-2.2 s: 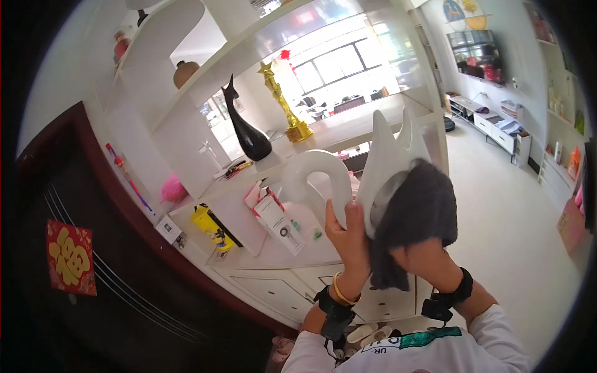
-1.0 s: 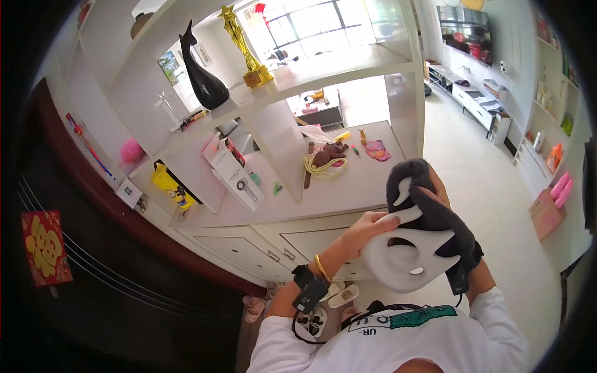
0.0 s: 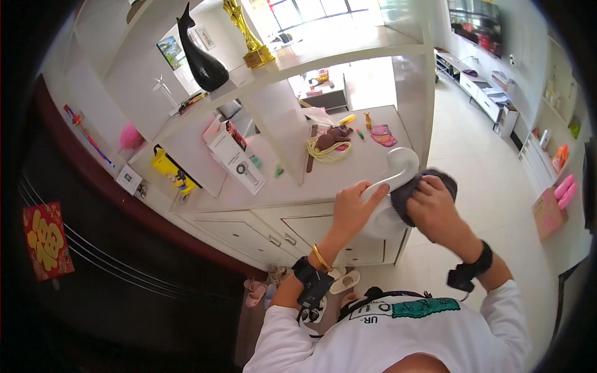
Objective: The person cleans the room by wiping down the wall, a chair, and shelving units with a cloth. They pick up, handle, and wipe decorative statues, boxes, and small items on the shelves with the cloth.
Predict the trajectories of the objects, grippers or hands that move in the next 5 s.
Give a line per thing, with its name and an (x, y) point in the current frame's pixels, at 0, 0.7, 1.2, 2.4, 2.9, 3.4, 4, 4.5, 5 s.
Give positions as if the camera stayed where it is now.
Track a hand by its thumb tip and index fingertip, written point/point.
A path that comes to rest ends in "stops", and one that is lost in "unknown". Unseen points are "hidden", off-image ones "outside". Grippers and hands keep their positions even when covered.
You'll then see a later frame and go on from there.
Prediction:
white ceramic swan statue: (389, 200) (393, 205) (404, 211) (305, 216) (265, 194) (256, 197) (266, 192) (261, 200) (224, 138)
dark gray cleaning cloth: (424, 189) (428, 212) (382, 255) outside (312, 37) (326, 42) (242, 68) (360, 34) (334, 95)
left hand: (387, 188)/(376, 192) (377, 194)/(372, 189) (374, 202)/(382, 186) (297, 209)/(306, 185) (264, 192)/(272, 177) (256, 190)/(265, 177) (263, 187)/(272, 175) (259, 196)/(269, 181) (209, 141)/(243, 118)
right hand: (412, 212)/(413, 204) (438, 168)/(424, 174) (398, 196)/(378, 200) outside (307, 51)/(309, 51) (321, 56)/(327, 52) (229, 103)/(222, 90) (350, 49)/(345, 42) (392, 104)/(381, 105)

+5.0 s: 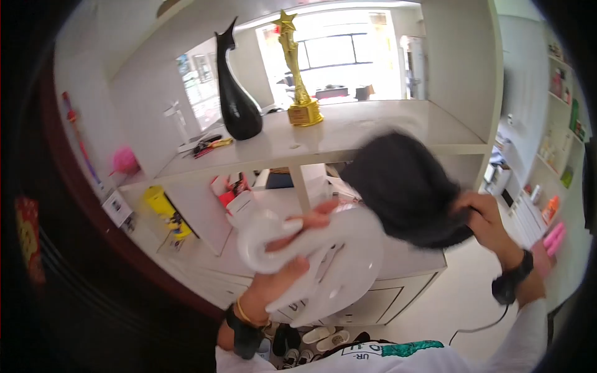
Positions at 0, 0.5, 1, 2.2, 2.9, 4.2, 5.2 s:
white ceramic swan statue: (322, 256) (406, 77) (389, 92) (398, 87) stops
dark gray cleaning cloth: (406, 189) (478, 291) (488, 295) (486, 280) (521, 236) (269, 157) (329, 144)
black deer statue with red tag: (237, 98) (237, 98) (237, 98) (237, 98) (237, 98) (199, 114) outside
left hand: (300, 259)/(326, 216) (389, 19)/(383, 23) (377, 65)/(354, 65) (387, 61)/(362, 67) (250, 93)/(242, 84) (205, 95)/(206, 92) (264, 172)/(244, 129)
right hand: (464, 212)/(453, 210) (497, 259)/(489, 257) (501, 274)/(497, 271) (519, 249)/(510, 244) (547, 250)/(560, 225) (248, 144)/(248, 140) (244, 199)/(184, 173)

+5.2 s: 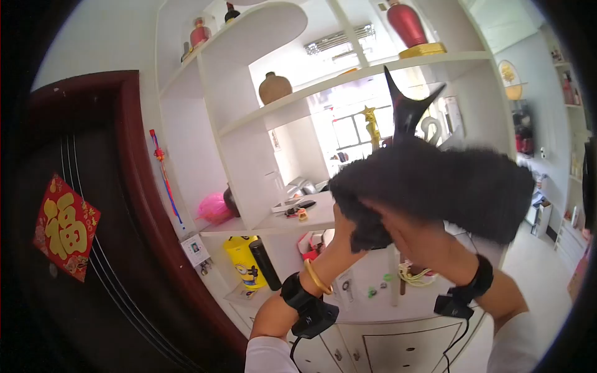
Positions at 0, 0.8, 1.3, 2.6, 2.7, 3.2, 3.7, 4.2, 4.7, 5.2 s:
dark gray cleaning cloth: (434, 188) (497, 291) (472, 336) (426, 334) (437, 325) (457, 327) (460, 312) (445, 335) (408, 344) (403, 309)
black deer statue with red tag: (407, 117) (498, 219) (489, 258) (400, 322) (400, 323) (408, 368) (416, 357) (418, 314) (388, 291) (371, 275)
left hand: (395, 209)/(383, 187) (512, 259)/(507, 232) (483, 291)/(485, 259) (418, 287)/(412, 299) (423, 299)/(416, 309) (444, 345)/(435, 342) (437, 331)/(435, 320) (438, 275)/(428, 287) (392, 262)/(380, 253) (372, 255)/(369, 257)
right hand: (389, 222)/(368, 204) (487, 285)/(490, 243) (462, 304)/(460, 274) (416, 324)/(403, 313) (429, 318)/(414, 304) (444, 310)/(420, 303) (454, 311)/(436, 303) (422, 337)/(421, 313) (390, 340)/(387, 319) (389, 311)/(389, 287)

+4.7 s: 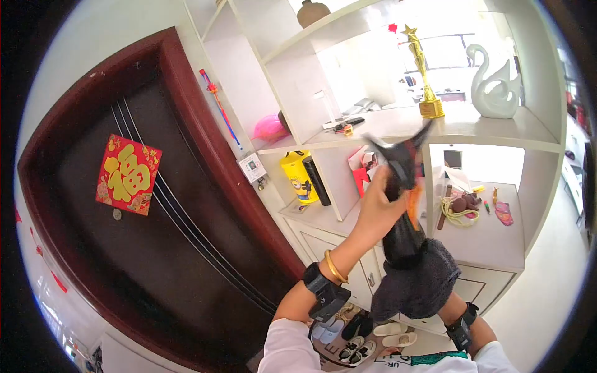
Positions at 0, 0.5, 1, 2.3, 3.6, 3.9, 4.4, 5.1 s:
dark gray cleaning cloth: (418, 283) (424, 243) (404, 286) (430, 258) (375, 145) (365, 144) (356, 143) (349, 147)
black deer statue with red tag: (403, 214) (389, 192) (355, 110) (375, 94) (377, 87) stops
bunch of keys with gold clip and red tag: (346, 126) (346, 126) (346, 126) (346, 126) (364, 140) (346, 133) (371, 237) (360, 246)
left hand: (412, 186)/(404, 174) (390, 172)/(390, 175) (348, 79)/(349, 87) (365, 71)/(366, 76) (336, 138)/(327, 135) (312, 128)/(306, 138) (350, 201)/(351, 197) (346, 216)/(344, 205)
right hand: (403, 272)/(405, 248) (410, 240)/(415, 215) (420, 260)/(415, 247) (458, 233)/(449, 223) (352, 132)/(361, 131) (339, 132)/(346, 129) (333, 131)/(337, 127) (324, 136)/(327, 134)

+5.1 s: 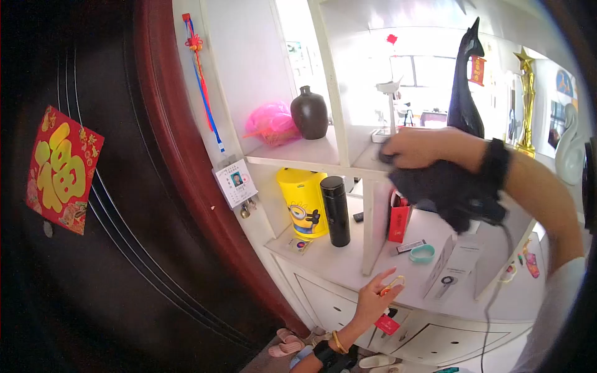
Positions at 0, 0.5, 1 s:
dark gray cleaning cloth: (437, 188) (405, 189) (369, 230)
bunch of keys with gold clip and red tag: (389, 306) (384, 314) (372, 346)
left hand: (402, 286)/(394, 266) (396, 292)/(392, 278) (378, 327)/(375, 318)
right hand: (396, 161)/(396, 156) (373, 172)/(368, 169) (353, 198)/(350, 188)

